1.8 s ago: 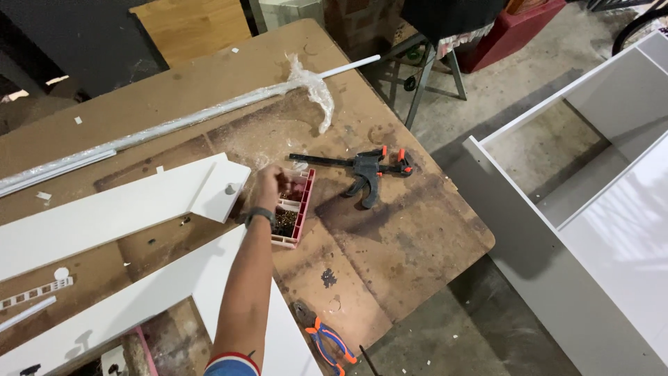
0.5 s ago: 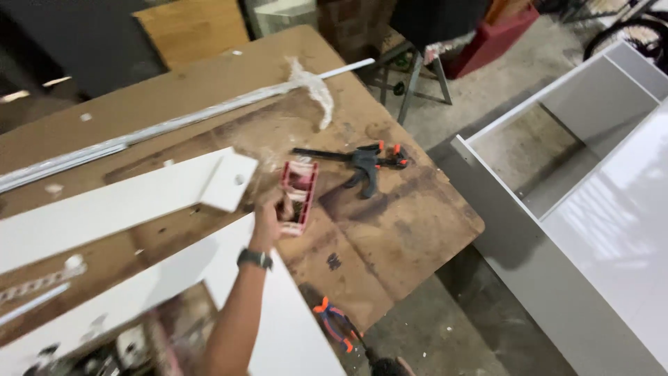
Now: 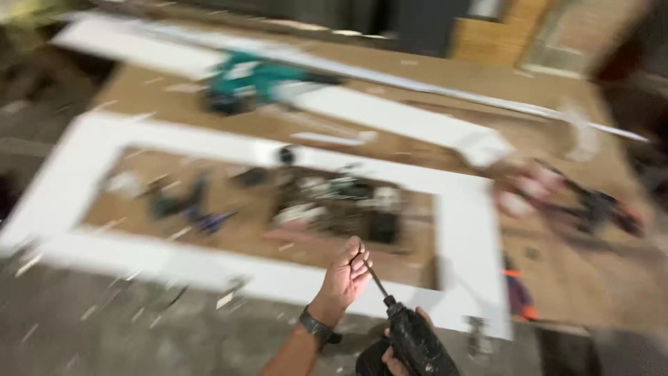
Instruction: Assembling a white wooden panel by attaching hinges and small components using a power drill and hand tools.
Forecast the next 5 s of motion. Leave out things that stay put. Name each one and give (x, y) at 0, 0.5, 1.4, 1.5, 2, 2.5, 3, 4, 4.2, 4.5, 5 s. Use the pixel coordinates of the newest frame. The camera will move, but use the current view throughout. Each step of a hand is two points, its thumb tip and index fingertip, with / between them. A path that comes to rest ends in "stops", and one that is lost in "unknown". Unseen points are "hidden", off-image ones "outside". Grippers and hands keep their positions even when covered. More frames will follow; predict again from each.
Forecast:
black cordless drill: (415, 339) (217, 358) (74, 271) (54, 272) (45, 265) (37, 263) (29, 257) (42, 262) (48, 261) (38, 262) (39, 253)
small screw: (364, 261) (96, 324) (36, 257) (21, 260) (19, 260) (16, 258) (10, 258) (20, 260) (25, 259) (17, 259) hidden
left hand: (357, 243)/(357, 253) (83, 318)/(91, 328) (94, 262)/(103, 276) (103, 263)/(109, 272) (81, 258)/(89, 269) (86, 257)/(91, 273) (88, 258)/(95, 273) (82, 259)/(93, 267) (83, 260)/(93, 266) (83, 259)/(93, 266) (87, 259)/(94, 272)
right hand: outside/(400, 351) outside/(215, 375) (62, 290)/(70, 270) (42, 288)/(50, 271) (35, 272)/(42, 268) (26, 271)/(35, 266) (19, 268)/(29, 265) (34, 269)/(38, 266) (39, 267)/(44, 265) (29, 268)/(37, 267) (34, 268)/(44, 264)

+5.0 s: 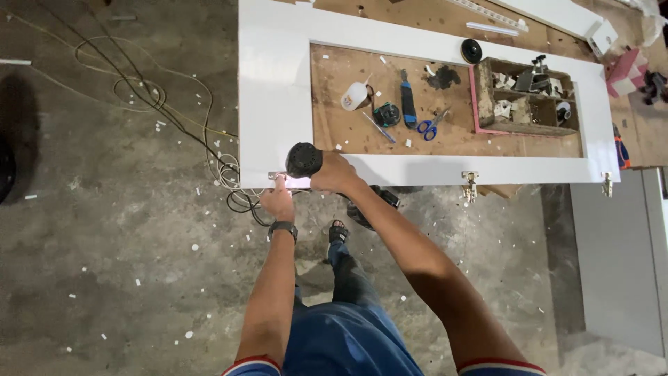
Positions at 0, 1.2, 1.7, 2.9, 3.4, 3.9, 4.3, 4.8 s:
black cordless drill: (311, 166) (306, 167) (304, 165) (337, 204) (342, 225) (339, 246) (332, 203) (306, 180)
small screw: hidden hidden hidden hidden (267, 185) (276, 217) (284, 175) hidden
left hand: (279, 174)/(282, 188) (279, 175)/(285, 182) (279, 174)/(285, 184) (247, 193)/(251, 201) (263, 183)/(266, 184) (275, 213)/(276, 214) (285, 185)/(285, 177) (279, 188)/(278, 180)
right hand: (320, 184)/(319, 178) (299, 179)/(307, 166) (301, 176)/(305, 165) (332, 220)/(328, 199) (333, 245)/(335, 228) (339, 261)/(337, 230) (323, 213)/(323, 204) (302, 194)/(308, 182)

